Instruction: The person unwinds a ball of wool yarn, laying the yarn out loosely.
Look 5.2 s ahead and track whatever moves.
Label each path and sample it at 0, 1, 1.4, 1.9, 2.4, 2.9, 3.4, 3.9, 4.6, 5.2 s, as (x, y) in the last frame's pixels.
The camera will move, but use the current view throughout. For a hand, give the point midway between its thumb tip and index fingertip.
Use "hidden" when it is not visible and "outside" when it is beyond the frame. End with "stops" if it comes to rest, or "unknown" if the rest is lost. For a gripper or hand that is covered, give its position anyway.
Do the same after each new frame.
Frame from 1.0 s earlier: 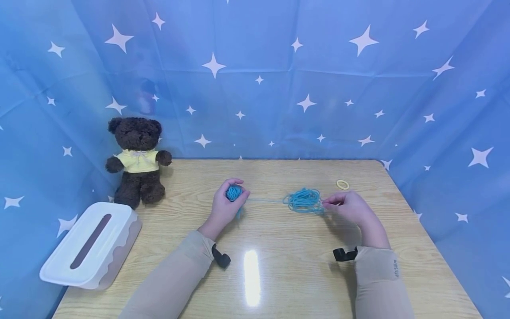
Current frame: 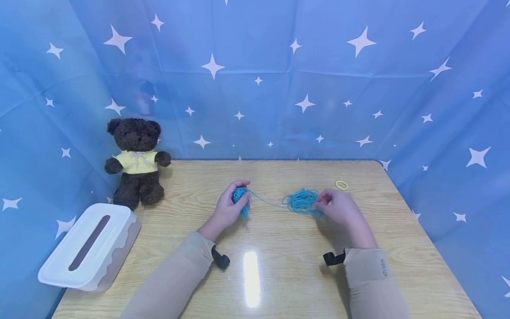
right hand: (321, 204) (270, 205) (277, 200) (282, 196) (280, 198) (282, 198) (287, 196) (298, 195) (329, 204) (330, 215)

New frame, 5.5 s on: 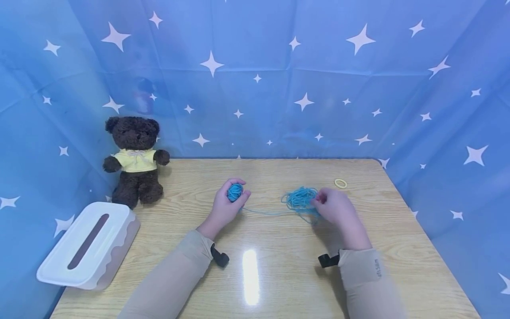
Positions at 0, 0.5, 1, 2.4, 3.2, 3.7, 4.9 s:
right hand: (317, 204) (259, 208) (270, 211) (326, 189) (328, 207) (268, 202) (313, 207)

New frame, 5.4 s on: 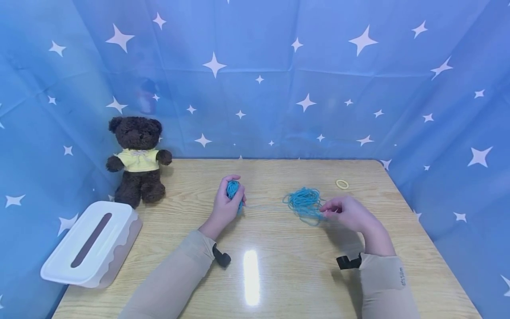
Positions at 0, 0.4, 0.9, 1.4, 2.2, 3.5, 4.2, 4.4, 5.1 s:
right hand: (328, 212) (335, 214) (328, 212) (289, 205) (266, 202) (315, 204) (329, 205) (331, 210) (289, 206)

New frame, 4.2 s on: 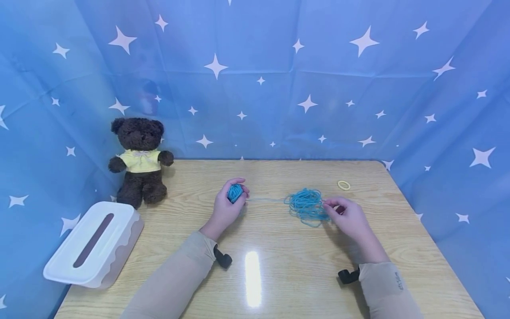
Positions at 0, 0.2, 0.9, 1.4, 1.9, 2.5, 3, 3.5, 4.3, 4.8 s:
right hand: (331, 206) (332, 211) (290, 208) (258, 204) (282, 208) (311, 207) (321, 209) (330, 213) (278, 209) (262, 214)

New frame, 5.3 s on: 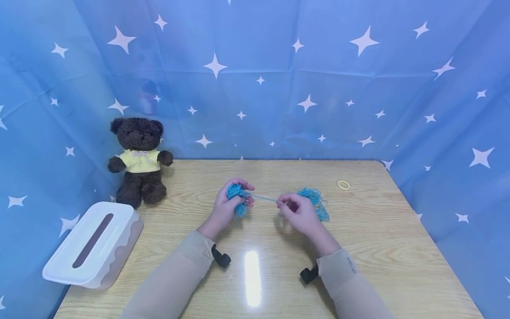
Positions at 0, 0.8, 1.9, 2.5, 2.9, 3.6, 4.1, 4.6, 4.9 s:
right hand: (284, 205) (330, 213) (320, 210) (301, 202) (259, 208) (287, 201) (315, 196) (330, 196) (333, 198)

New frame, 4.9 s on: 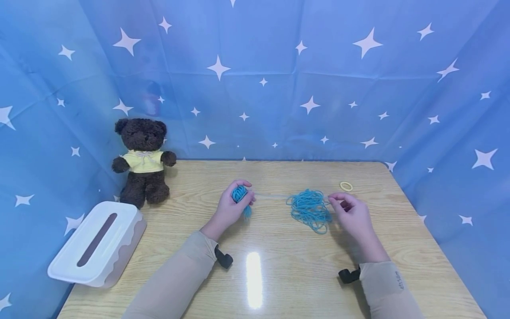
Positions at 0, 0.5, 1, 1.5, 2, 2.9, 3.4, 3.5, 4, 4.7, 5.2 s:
right hand: (335, 200) (336, 208) (330, 214) (289, 207) (262, 209) (303, 212) (324, 217) (327, 217) (327, 220) (288, 214) (260, 214)

